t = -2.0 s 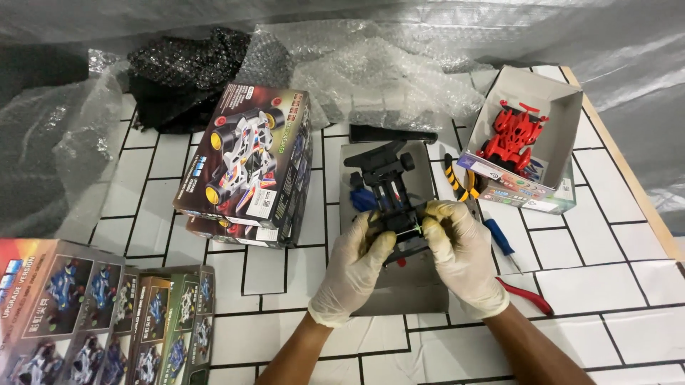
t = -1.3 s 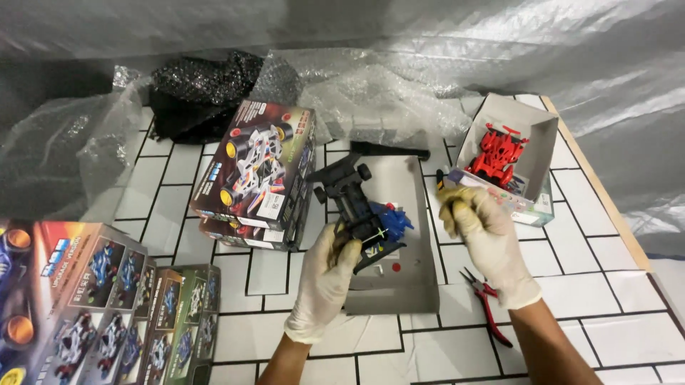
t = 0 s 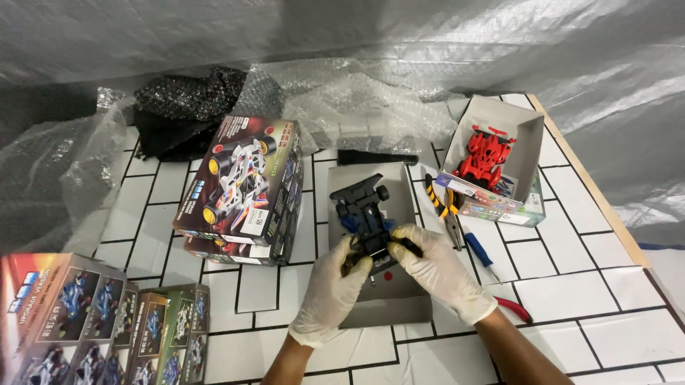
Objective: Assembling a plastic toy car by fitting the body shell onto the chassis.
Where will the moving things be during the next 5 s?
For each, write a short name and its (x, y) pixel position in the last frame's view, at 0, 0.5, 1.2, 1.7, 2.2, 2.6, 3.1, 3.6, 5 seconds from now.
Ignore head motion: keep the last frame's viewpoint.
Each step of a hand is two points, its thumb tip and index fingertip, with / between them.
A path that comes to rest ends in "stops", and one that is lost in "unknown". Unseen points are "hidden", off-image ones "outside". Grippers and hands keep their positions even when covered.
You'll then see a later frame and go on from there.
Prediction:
black toy car chassis: (367, 222) (367, 216) (369, 216) (365, 242) (364, 234) (360, 228) (361, 225) (366, 219) (354, 228)
black toy wheel: (349, 260) (339, 261) (318, 262) hidden hidden hidden hidden hidden (365, 258)
thin metal axle: hidden hidden (343, 250) (346, 244) hidden hidden hidden hidden (383, 268)
black toy wheel: (382, 192) (385, 188) (367, 188) hidden hidden hidden hidden hidden hidden
left hand: (373, 256)/(374, 236) (365, 254)/(361, 244) (330, 259)/(342, 247) (328, 255)/(345, 246) (377, 269)/(375, 257) (372, 270)/(371, 248) (377, 236)/(371, 217) (386, 250)/(379, 228) (389, 252)/(380, 245)
right hand: (390, 245)/(383, 241) (389, 242)/(385, 242) (402, 231)/(399, 225) (413, 229)/(407, 224) (399, 246)/(405, 244) (399, 244)/(403, 244) (399, 241)/(401, 233) (407, 239)/(402, 220) (386, 243)/(387, 238)

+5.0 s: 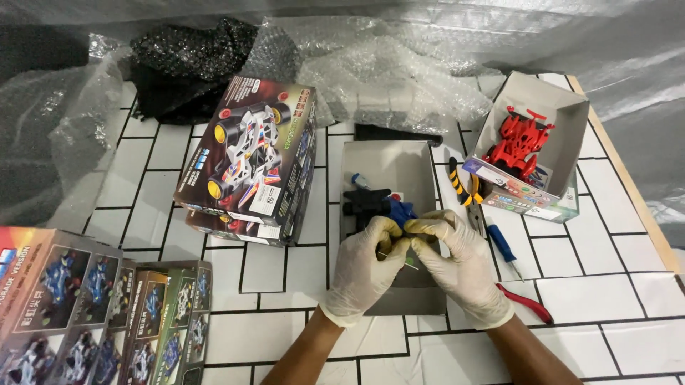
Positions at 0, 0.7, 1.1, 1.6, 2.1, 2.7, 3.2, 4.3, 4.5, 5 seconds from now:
thin metal axle: (400, 262) (410, 272) (407, 254) (403, 232) hidden hidden hidden hidden hidden hidden
left hand: (408, 244)/(399, 237) (409, 250)/(405, 246) (390, 244)/(399, 228) (390, 241)/(397, 213) (424, 260)/(414, 235) (392, 293)/(378, 277) (364, 271)/(374, 267) (389, 268)/(385, 260) (395, 267)/(392, 262) (416, 268)/(412, 266)
right hand: (407, 235)/(410, 230) (414, 241)/(421, 237) (430, 226)/(424, 223) (424, 234)/(417, 216) (443, 235)/(424, 232) (436, 259)/(429, 246) (400, 265)/(401, 239) (401, 268)/(401, 250) (405, 267)/(405, 251) (427, 257)/(427, 251)

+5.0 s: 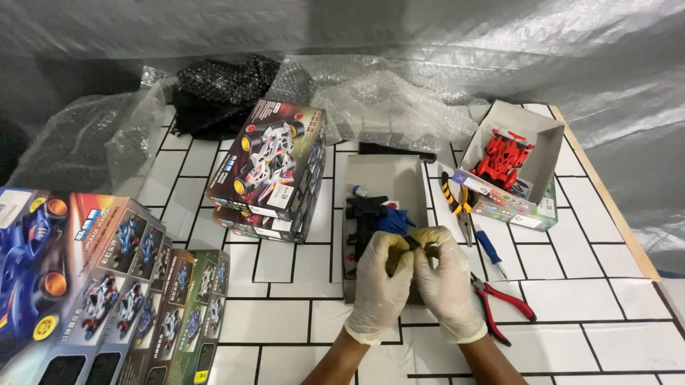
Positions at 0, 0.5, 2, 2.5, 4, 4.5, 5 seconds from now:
black toy car chassis: (365, 221) (365, 221) (374, 236) (385, 241) (364, 224) stops
left hand: (407, 254)/(403, 251) (358, 243)/(359, 236) (363, 215)/(362, 210) (371, 233)/(369, 224) (363, 227)/(366, 212) (390, 227)/(386, 218) (407, 223)/(406, 215)
right hand: (418, 247)/(418, 242) (426, 245)/(414, 246) (390, 220)/(407, 200) (400, 210)/(395, 210) (370, 231)/(371, 216) (393, 228)/(394, 214) (420, 224)/(418, 214)

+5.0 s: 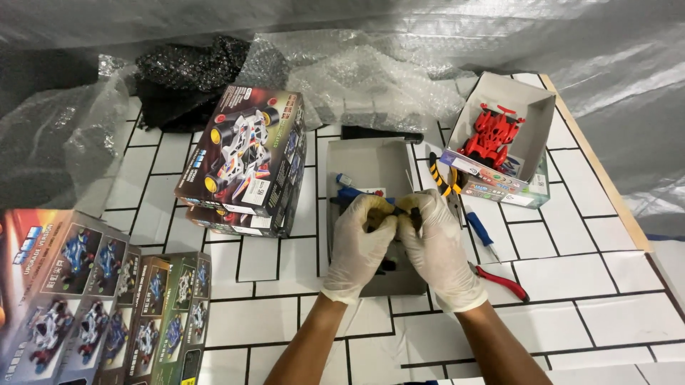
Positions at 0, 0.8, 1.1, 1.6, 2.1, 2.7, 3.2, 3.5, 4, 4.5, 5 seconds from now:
left hand: (393, 214)/(391, 205) (396, 226)/(394, 212) (397, 219)/(388, 205) (392, 236)/(385, 221) (321, 272)/(310, 259) (350, 273)/(355, 253) (358, 275)/(354, 259) (367, 266)/(363, 262) (389, 257)/(386, 248) (418, 254)/(409, 252) (350, 240)/(348, 235)
right hand: (407, 213)/(404, 203) (404, 217)/(402, 210) (409, 213)/(403, 206) (393, 223)/(381, 223) (436, 226)/(442, 218) (379, 257)/(375, 233) (371, 267)/(367, 256) (376, 263)/(372, 251) (403, 253)/(408, 249) (419, 244)/(423, 244) (412, 240)/(399, 237)

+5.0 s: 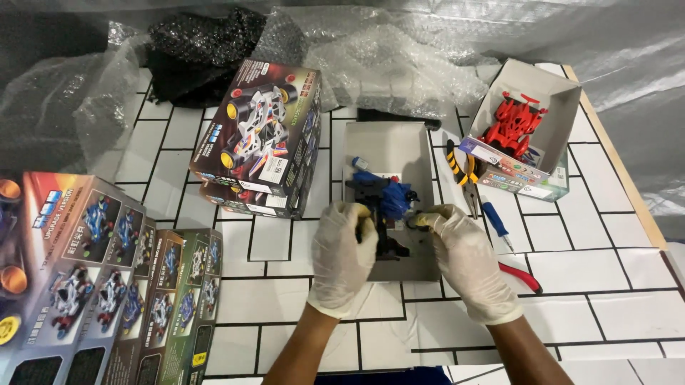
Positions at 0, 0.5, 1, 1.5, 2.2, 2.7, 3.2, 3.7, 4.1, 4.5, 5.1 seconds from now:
black toy car chassis: (375, 216) (372, 215) (374, 198) (371, 196) (371, 205) (370, 209) (370, 210) (375, 212) (375, 208) (360, 197) (360, 195)
left hand: (369, 222)/(367, 217) (366, 227)/(350, 224) (375, 203)/(362, 188) (384, 211)/(373, 184) (388, 223)/(368, 185) (388, 226)/(372, 190) (384, 230)/(369, 193) (387, 230)/(375, 190) (384, 229)/(371, 189) (365, 203)/(347, 168) (365, 210)/(336, 171)
right hand: (432, 226)/(419, 222) (393, 229)/(391, 216) (397, 208)/(392, 197) (378, 186)/(376, 169) (379, 199)/(372, 178) (377, 207)/(370, 185) (378, 208)/(373, 186) (379, 207)/(377, 188) (385, 195)/(379, 180) (402, 182)/(395, 173) (397, 193)/(404, 184)

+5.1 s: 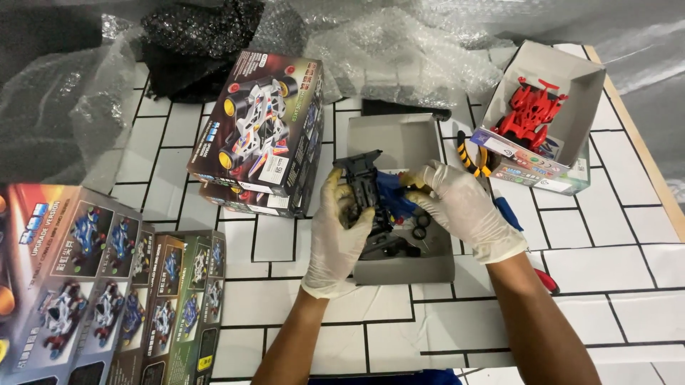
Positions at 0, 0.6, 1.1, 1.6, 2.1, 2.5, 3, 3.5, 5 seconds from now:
black toy car chassis: (364, 198) (367, 200) (365, 198) (365, 198) (365, 198) (370, 204) (372, 198) (376, 208) (375, 208)
left hand: (370, 211)/(339, 170) (382, 214)/(371, 195) (388, 217)/(380, 202) (378, 213)/(373, 200) (382, 211)/(368, 183) (366, 211)/(353, 198) (373, 213)/(361, 202) (380, 217)/(367, 195) (366, 208)/(352, 183)
right hand: (403, 193)/(411, 183) (404, 194)/(411, 181) (385, 208)/(389, 201) (406, 191)/(408, 185) (402, 197)/(402, 181) (396, 199)/(391, 186) (386, 197)/(386, 189) (383, 200)/(389, 191) (395, 200)/(395, 166)

